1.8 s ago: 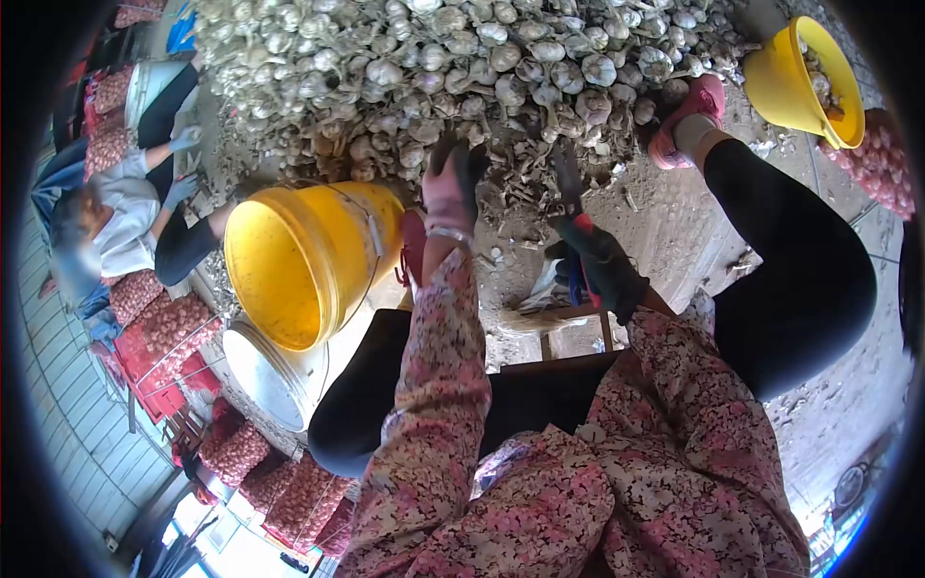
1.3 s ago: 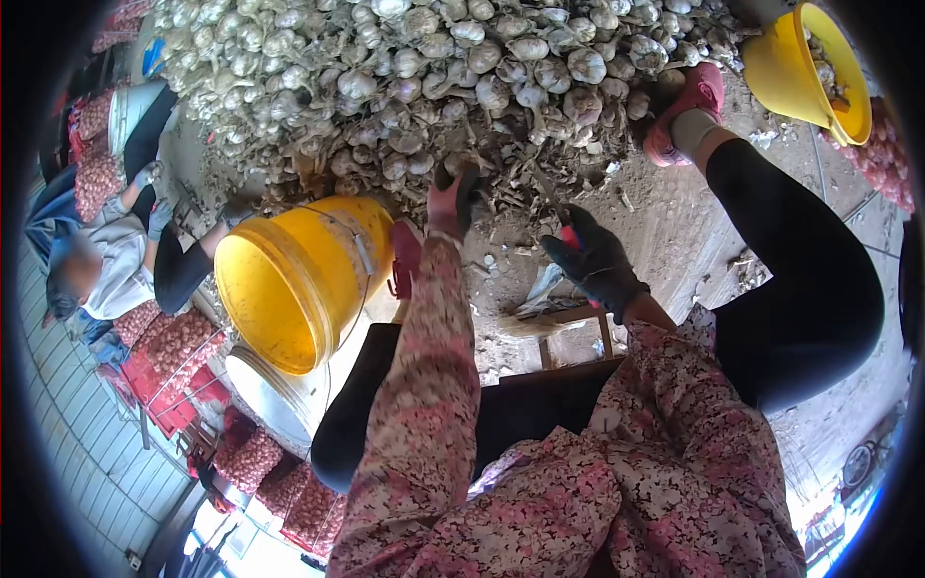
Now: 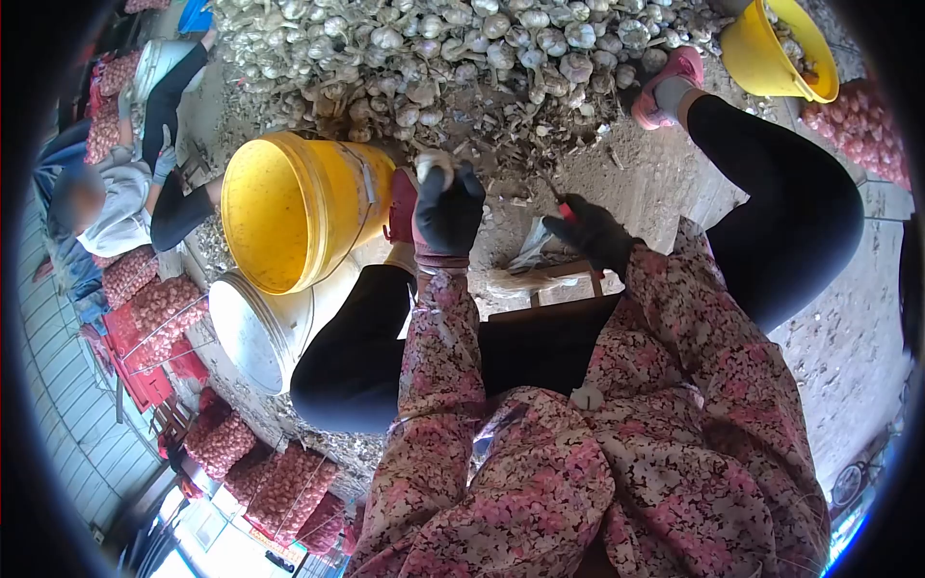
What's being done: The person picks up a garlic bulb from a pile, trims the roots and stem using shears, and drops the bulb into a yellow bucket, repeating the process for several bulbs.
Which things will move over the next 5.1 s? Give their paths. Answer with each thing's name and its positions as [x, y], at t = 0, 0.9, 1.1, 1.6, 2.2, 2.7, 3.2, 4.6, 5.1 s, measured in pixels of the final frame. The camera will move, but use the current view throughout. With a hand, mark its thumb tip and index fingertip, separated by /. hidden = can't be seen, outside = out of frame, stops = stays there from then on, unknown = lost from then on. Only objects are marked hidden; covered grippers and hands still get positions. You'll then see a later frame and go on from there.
red and blue handled shears: [561, 204] [565, 169] [557, 167] [530, 178] [530, 209] [553, 179] [532, 215] [571, 185] [552, 175]
garlic bulb: hidden hidden hidden [428, 148] [478, 181] [442, 184] [489, 192] [269, 201] hidden
left hand: [436, 175]/[441, 155] [401, 136]/[405, 132] [408, 100]/[406, 107] [410, 138]/[420, 122] [476, 193]/[505, 189] [428, 186]/[436, 173] [509, 210]/[476, 186] [419, 163]/[407, 158] [417, 116]/[407, 118]
right hand: [545, 223]/[559, 210] [549, 174]/[544, 191] [544, 172]/[541, 190] [518, 199]/[533, 176] [524, 237]/[530, 214] [537, 210]/[543, 209] [542, 240]/[548, 183] [566, 197]/[565, 215] [573, 191]/[576, 143]

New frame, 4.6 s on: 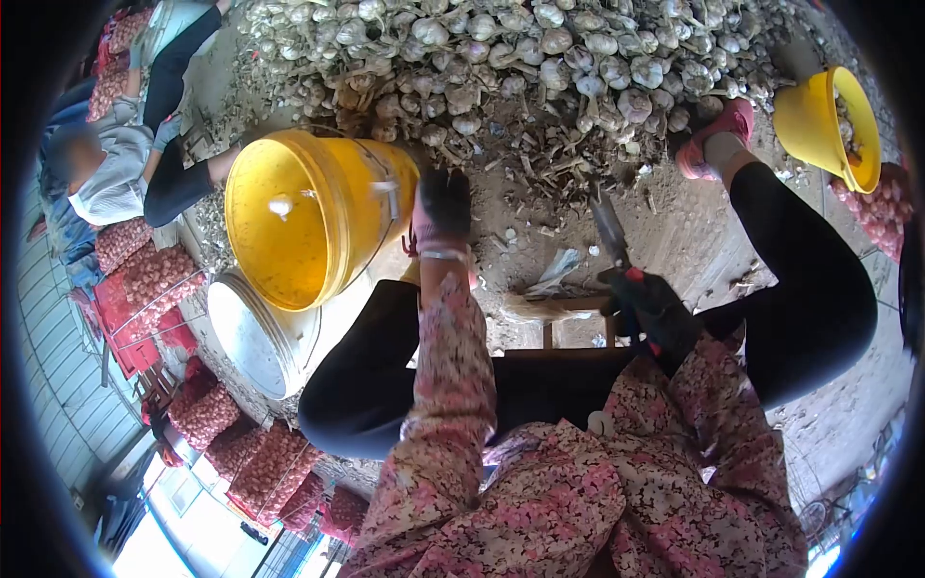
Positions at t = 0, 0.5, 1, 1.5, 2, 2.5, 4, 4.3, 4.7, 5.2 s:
red and blue handled shears: [620, 254] [598, 230] [581, 245] [587, 264] [619, 240] [588, 267] [607, 245] [596, 234] [593, 224] [584, 248]
garlic bulb: hidden [438, 129] [529, 217] [546, 244] [527, 245] [536, 237] [354, 256] hidden hidden hidden
garlic bulb: [467, 124] [467, 124] [467, 124] [467, 124] [467, 124] [467, 124] [467, 124] [467, 124] [475, 126] [535, 226]
left hand: [451, 181]/[438, 174] [451, 122]/[438, 121] [552, 233]/[526, 193] [565, 258]/[539, 231] [547, 261]/[533, 228] [547, 257]/[531, 220] [351, 284]/[383, 219] [478, 136]/[468, 126] [493, 127]/[478, 124] [544, 243]/[534, 210]
right hand: [615, 270]/[607, 280] [616, 251]/[629, 201] [589, 281]/[614, 222] [601, 286]/[607, 270] [601, 275]/[603, 275] [601, 294]/[619, 247] [589, 264]/[590, 284] [576, 251]/[579, 261] [580, 239]/[594, 224] [596, 276]/[607, 234]

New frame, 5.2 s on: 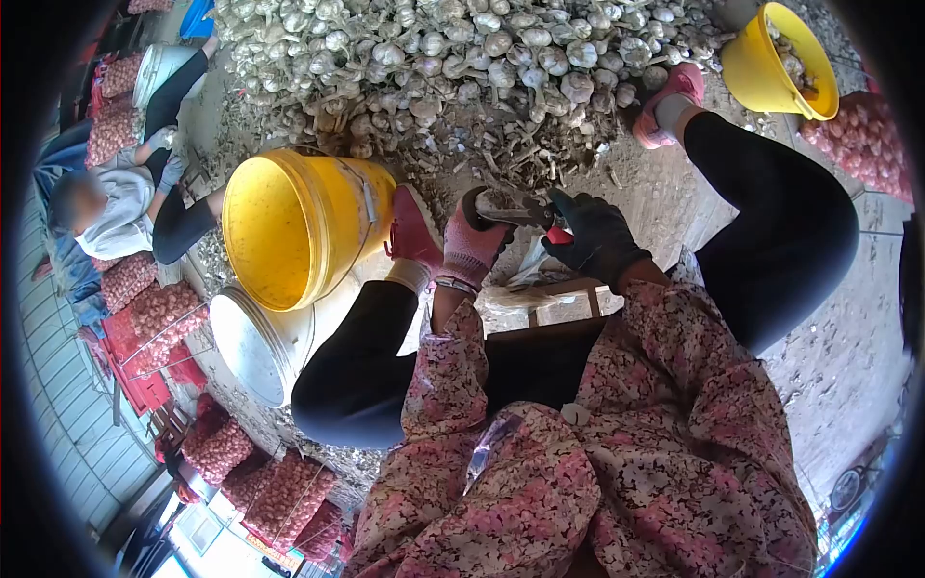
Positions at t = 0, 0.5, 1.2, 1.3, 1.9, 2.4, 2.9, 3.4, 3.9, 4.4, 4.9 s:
red and blue handled shears: [538, 215] [558, 214] [558, 213] [570, 205] [571, 175] [541, 180] [544, 220] [552, 244] [535, 237] [542, 208] [548, 187]
garlic bulb: [491, 204] [504, 201] [411, 216] [307, 248] hidden hidden hidden hidden hidden hidden hidden
garlic bulb: hidden hidden hidden hidden [475, 88] [488, 169] [502, 208] [439, 198] [486, 211] [400, 209] hidden
left hand: [503, 219]/[490, 191] [514, 216]/[502, 189] [389, 223]/[419, 204] [313, 258]/[328, 204] [472, 75]/[475, 77] [506, 180]/[485, 151] [516, 222]/[496, 195] [421, 202]/[460, 196] [454, 219]/[480, 199] [372, 235]/[392, 193] [430, 109]/[425, 114]
right hand: [554, 239]/[558, 199] [567, 230]/[576, 220] [544, 237]/[550, 245] [551, 221]/[554, 232] [550, 184]/[551, 190] [552, 207]/[569, 160] [562, 239]/[566, 219] [535, 265]/[546, 243] [544, 268]/[547, 233] [534, 234]/[537, 231] [532, 202]/[540, 203]

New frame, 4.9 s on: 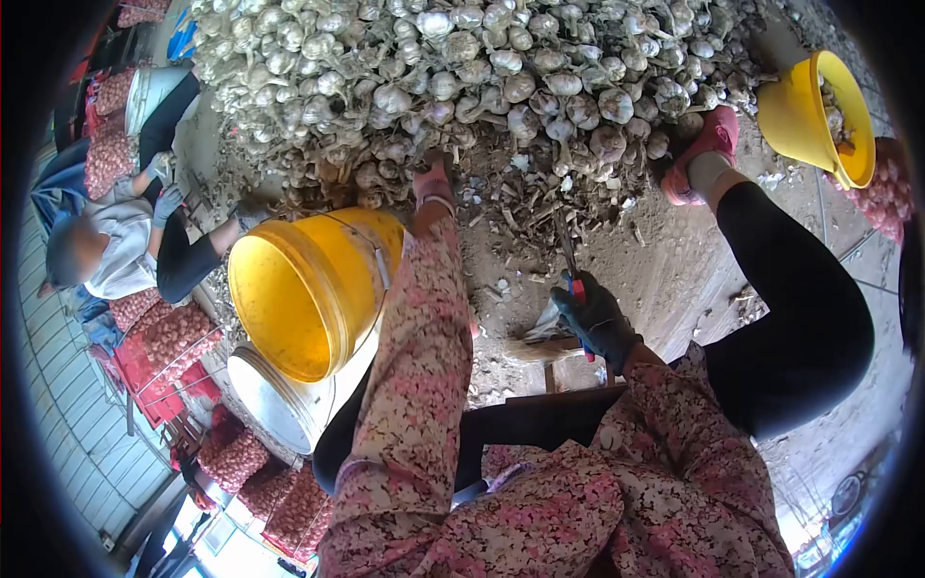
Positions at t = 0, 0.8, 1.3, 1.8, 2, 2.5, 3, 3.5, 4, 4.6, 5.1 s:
red and blue handled shears: [572, 272] [569, 315] [558, 337] [544, 325] [546, 321] [553, 328] [559, 320] [563, 318] [591, 298] [594, 279] [566, 280]
garlic bulb: [432, 156] [512, 278] [513, 311] [491, 300] [504, 302] [512, 312] [521, 317] [523, 314] [506, 358] hidden hidden
left hand: [442, 155]/[437, 160] [457, 286]/[517, 277] [475, 305]/[537, 309] [515, 316]/[478, 278] [522, 323]/[481, 286] [537, 335]/[495, 299] [540, 335]/[512, 306] [545, 329]/[526, 302] [519, 374]/[504, 327] [443, 183]/[424, 176] [440, 187]/[440, 185]
right hand: [556, 292]/[563, 284] [556, 337]/[566, 311] [552, 356]/[560, 324] [554, 350]/[569, 300] [557, 354]/[573, 300] [562, 358]/[576, 304] [582, 337]/[583, 319] [590, 336]/[587, 317] [593, 318]/[603, 304] [577, 298]/[574, 298] [555, 300]/[568, 283]

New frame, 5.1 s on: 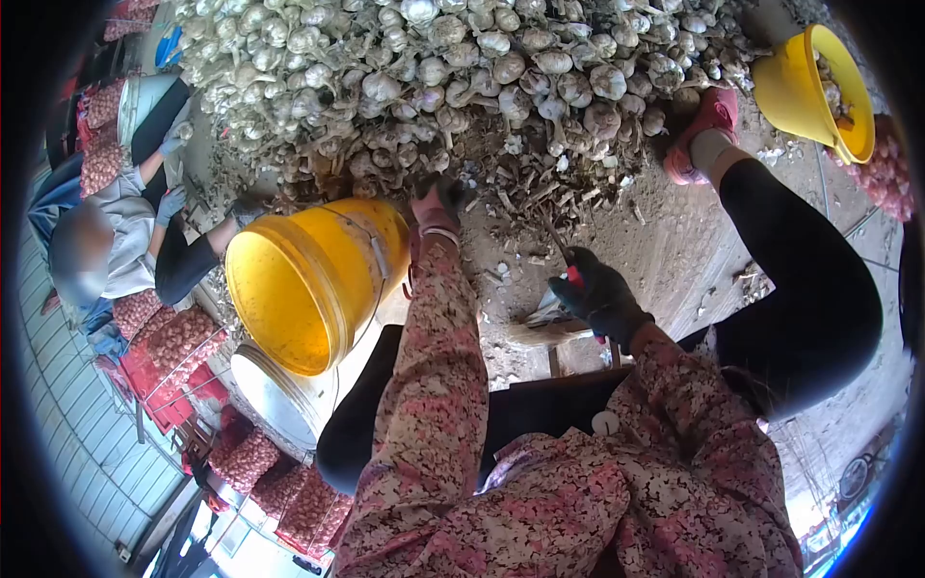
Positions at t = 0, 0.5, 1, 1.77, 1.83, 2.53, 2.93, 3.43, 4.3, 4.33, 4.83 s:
red and blue handled shears: [565, 260] [572, 272] [563, 260] [565, 308] [566, 306] [578, 283] [609, 235] [606, 225] [579, 288] [580, 287] [621, 257]
garlic bulb: hidden hidden [450, 177] [521, 300] [522, 298] [329, 325] hidden hidden hidden hidden hidden
garlic bulb: hidden hidden hidden hidden hidden hidden [507, 115] [515, 168] [539, 278] [541, 277] [563, 302]
left hand: [435, 173]/[435, 171] [443, 171]/[423, 167] [468, 182]/[460, 171] [549, 310]/[514, 280] [550, 310]/[517, 282] [367, 315]/[363, 295] [523, 125]/[488, 110] [516, 171]/[520, 156] [562, 298]/[532, 250] [562, 298]/[534, 252] [577, 326]/[570, 283]
right hand: [554, 280]/[567, 263] [555, 297]/[566, 282] [552, 281]/[566, 253] [579, 332]/[586, 295] [581, 327]/[587, 298] [571, 307]/[581, 297] [588, 251]/[588, 250] [603, 260]/[627, 213] [589, 313]/[598, 264] [590, 312]/[598, 266] [618, 279]/[627, 269]

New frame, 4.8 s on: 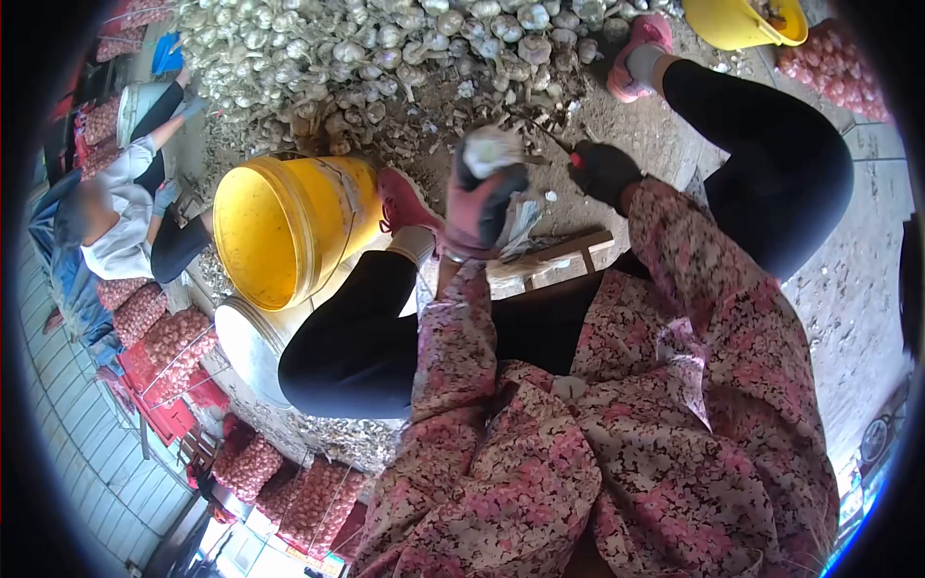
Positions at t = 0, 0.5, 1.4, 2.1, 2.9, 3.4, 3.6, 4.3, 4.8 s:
red and blue handled shears: [565, 149] [548, 190] [532, 168] [589, 174] [508, 161] [505, 155] [507, 166] [571, 125] [541, 140]
garlic bulb: [491, 152] [484, 157] [466, 133] [546, 146] hidden hidden hidden [492, 130] [473, 135]
left hand: [509, 173]/[495, 136] [482, 173]/[487, 153] [445, 142]/[464, 126] [536, 144]/[547, 125] [540, 203]/[526, 195] [491, 184]/[507, 201] [482, 183]/[486, 203] [493, 149]/[465, 129] [485, 132]/[477, 135]
right hand: [566, 169]/[575, 163] [542, 209]/[548, 193] [538, 200]/[531, 177] [584, 204]/[575, 189] [492, 172]/[497, 180] [491, 181]/[510, 175] [495, 173]/[507, 173] [559, 151]/[571, 134] [559, 171]/[570, 135]

